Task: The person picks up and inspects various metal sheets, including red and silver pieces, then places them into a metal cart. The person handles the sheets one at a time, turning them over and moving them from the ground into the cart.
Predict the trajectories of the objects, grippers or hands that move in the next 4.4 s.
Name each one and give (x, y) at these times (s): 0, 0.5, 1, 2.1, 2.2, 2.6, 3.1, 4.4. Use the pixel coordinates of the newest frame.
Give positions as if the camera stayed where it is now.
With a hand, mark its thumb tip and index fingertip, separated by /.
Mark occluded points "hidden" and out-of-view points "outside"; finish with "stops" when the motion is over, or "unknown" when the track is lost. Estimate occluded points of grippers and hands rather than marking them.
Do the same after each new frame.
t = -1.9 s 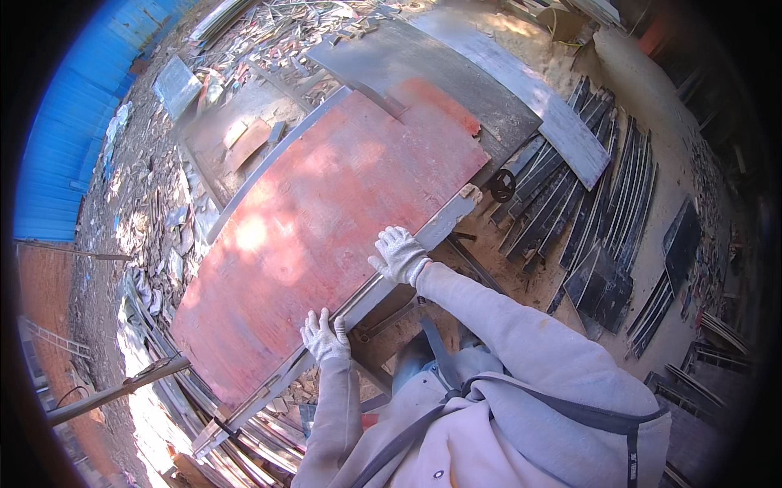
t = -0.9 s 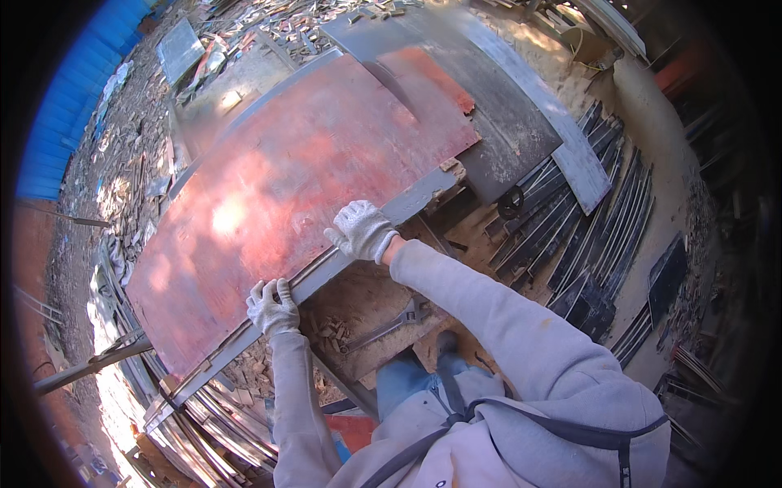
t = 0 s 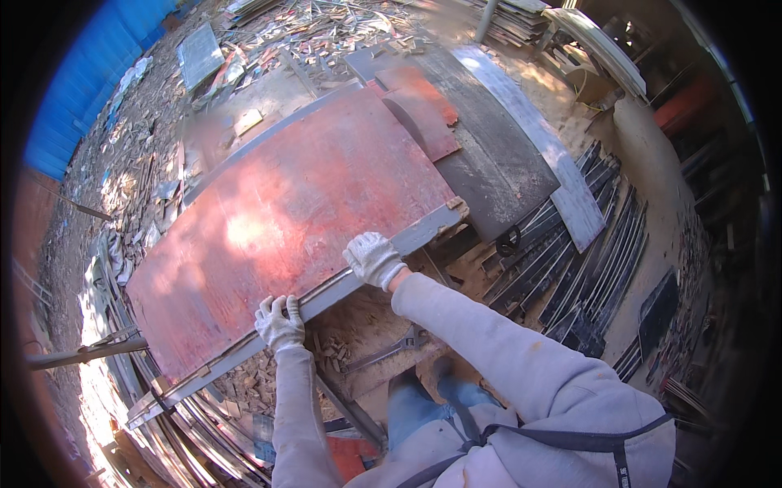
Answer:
large red plywood sheet: (287, 222) (344, 318) (374, 356) (397, 345) stops
notched red plywood offcut: (406, 81) (406, 81) (417, 96) (425, 204) (437, 200) (433, 201) (428, 185) (384, 146)
sliding metal saw table with fence: (266, 138) (314, 228) (340, 288) (313, 303) stops
left hand: (295, 300)/(286, 303) (375, 404)/(354, 400) (443, 362)/(396, 362) (376, 221)/(347, 226) (384, 213)/(362, 218) (376, 219)/(358, 224) (374, 209)/(356, 214) (347, 165)/(329, 172)
right hand: (347, 258)/(356, 255) (474, 174)/(474, 167) (438, 152)/(444, 157) (473, 162)/(464, 158) (475, 164)/(467, 158) (481, 204)/(471, 173) (478, 200)/(469, 172) (510, 173)/(507, 160)

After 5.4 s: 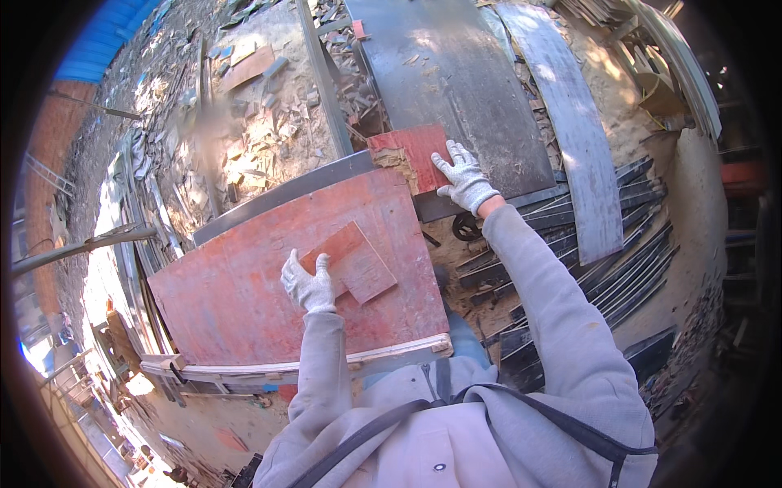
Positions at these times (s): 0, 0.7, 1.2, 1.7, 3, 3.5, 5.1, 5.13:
notched red plywood offcut: (351, 260) (356, 259) (356, 259) (350, 261) (389, 240) (377, 174) (354, 113) (352, 111)
small broken red plywood piece: (415, 156) (408, 133) (403, 97) (423, 118) hidden hidden hidden hidden
left hand: (323, 255)/(295, 249) (365, 130)/(358, 134) (317, 102)/(310, 112) (347, 266)/(312, 233) (336, 241)/(332, 237) (366, 183)/(348, 176) (345, 126)/(338, 135) (342, 126)/(336, 135)
right hand: (439, 190)/(432, 153) (430, 165)/(424, 132) (415, 124)/(411, 99) (403, 142)/(455, 122) (434, 272)/(443, 250) (425, 197)/(434, 187) (414, 135)/(408, 109) (412, 135)/(406, 109)

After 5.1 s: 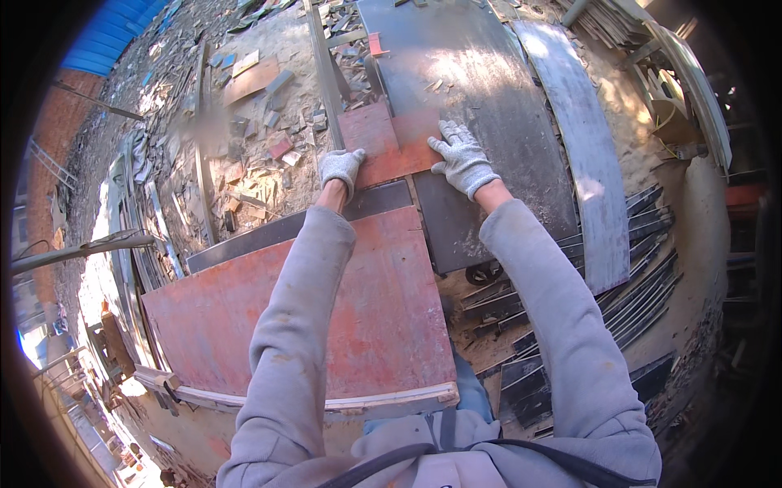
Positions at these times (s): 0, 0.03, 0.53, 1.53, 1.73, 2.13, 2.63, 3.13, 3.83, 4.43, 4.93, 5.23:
large red plywood sheet: (342, 311) (342, 311) (342, 311) (342, 311) (342, 311) (342, 311) (283, 327) (295, 390) (584, 456) (587, 391) (596, 394) (603, 401)
notched red plywood offcut: (373, 140) (371, 138) (356, 113) (484, 344) (506, 402) hidden hidden hidden hidden hidden hidden hidden
left hand: (360, 148)/(352, 157) (357, 148)/(349, 156) (349, 120)/(339, 127) (465, 338)/(467, 321) (512, 387)/(519, 370) (370, 371)/(360, 355) (326, 430)/(317, 424) (238, 414)/(250, 387) (554, 448)/(551, 440) (494, 384)/(506, 372) (496, 393)/(504, 373) (525, 393)/(546, 365)
right hand: (436, 167)/(432, 138) (434, 167)/(430, 137) (428, 132)/(431, 103) (668, 382)/(657, 374) (531, 392)/(527, 378) (638, 416)/(630, 411) (452, 315)/(464, 311) (521, 411)/(510, 385) (633, 453)/(628, 441) (606, 459)/(602, 449) (601, 477)/(591, 477) (596, 472)/(592, 465)

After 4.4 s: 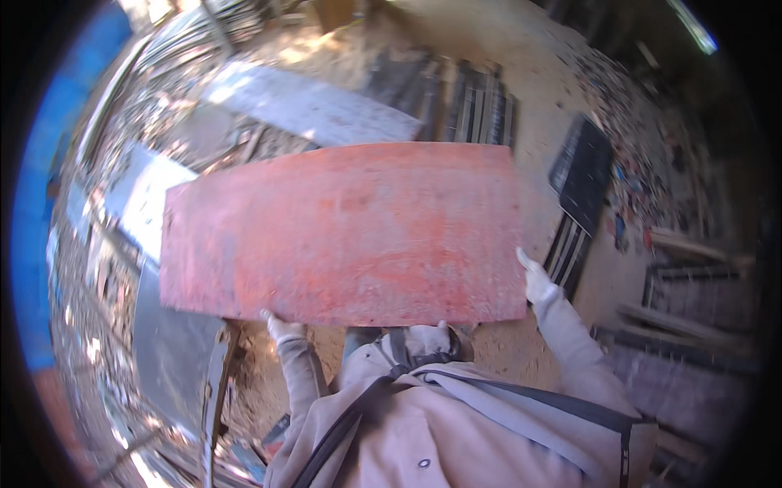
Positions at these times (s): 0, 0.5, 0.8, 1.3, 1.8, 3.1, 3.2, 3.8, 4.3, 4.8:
large red plywood sheet: (348, 234) (366, 223) (324, 225) (314, 203) (285, 176) (244, 139) (250, 147) (272, 208) (210, 139) (259, 178)
left hand: (262, 307)/(280, 293) (251, 311)/(267, 295) (251, 291)/(262, 260) (254, 285)/(272, 265) (243, 229)/(252, 227) (194, 200)/(203, 196) (206, 210)/(214, 209) (220, 254)/(226, 246) (72, 158)/(62, 150) (275, 233)/(261, 202)
right hand: (519, 250)/(508, 249) (534, 272)/(524, 286) (545, 273)/(538, 272) (532, 225)/(520, 228) (506, 145)/(496, 150) (435, 96)/(434, 103) (453, 115)/(452, 118) (533, 214)/(516, 211) (427, 192)/(412, 210) (518, 91)/(494, 77)

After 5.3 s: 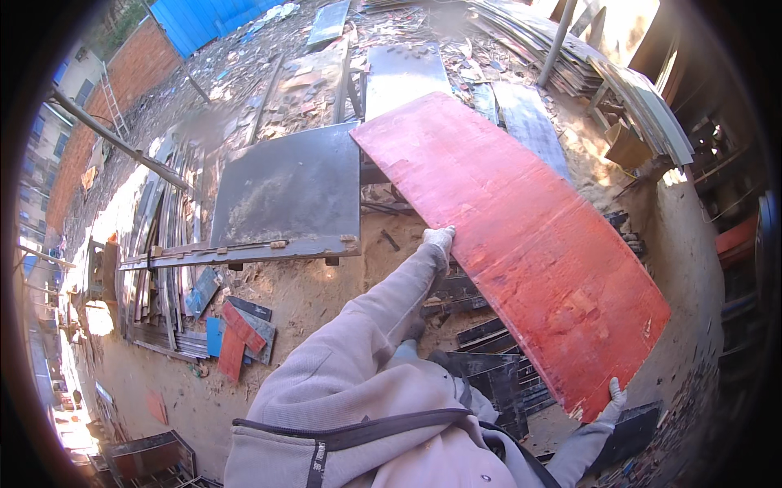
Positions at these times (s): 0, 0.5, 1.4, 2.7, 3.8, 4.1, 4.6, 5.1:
large red plywood sheet: (519, 238) (535, 197) (525, 212) (573, 381) (629, 395) stops
long silver-grey sheet: (529, 122) (529, 122) (529, 122) (529, 122) (529, 122) (529, 122) (529, 122) (539, 156)
left hand: (451, 224)/(443, 226) (462, 178)/(459, 179) (442, 176)/(441, 180) (594, 347)/(593, 347) (453, 206)/(449, 211) (517, 221)/(510, 224) (538, 221)/(538, 221) (531, 218)/(529, 221)
right hand: (614, 379)/(619, 370) (652, 303)/(647, 297) (613, 342)/(613, 336) (447, 487)/(444, 475) (527, 325)/(515, 328) (547, 266)/(536, 273) (548, 229)/(540, 235) (542, 200)/(537, 203)

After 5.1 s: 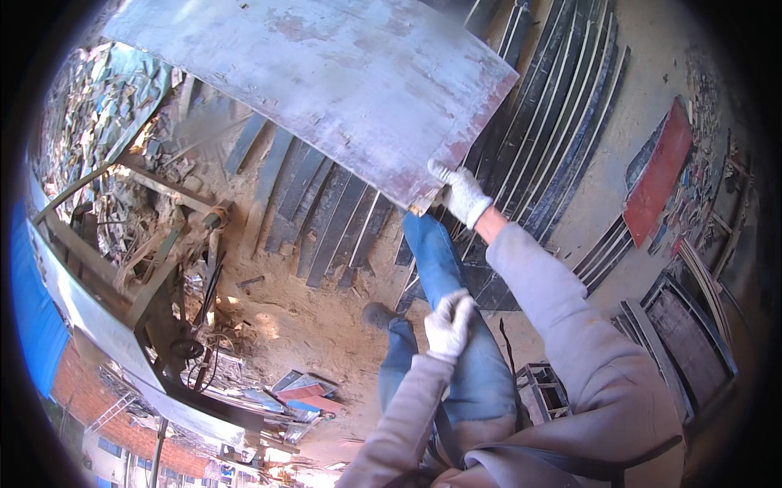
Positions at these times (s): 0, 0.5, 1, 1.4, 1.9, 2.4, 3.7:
long silver-grey sheet: (330, 67) (338, 316) (335, 390) (322, 395) (317, 372) (290, 360) (343, 356)
left hand: (465, 300)/(464, 293) (379, 466)/(395, 449) (347, 484)/(367, 475) (353, 469)/(367, 465) (349, 453)/(363, 449) (359, 449)/(370, 445) (382, 465)/(396, 456)
right hand: (432, 165)/(426, 165) (419, 467)/(426, 466) outside outside (376, 474)/(377, 468) (379, 463)/(378, 456) (434, 464)/(415, 449)

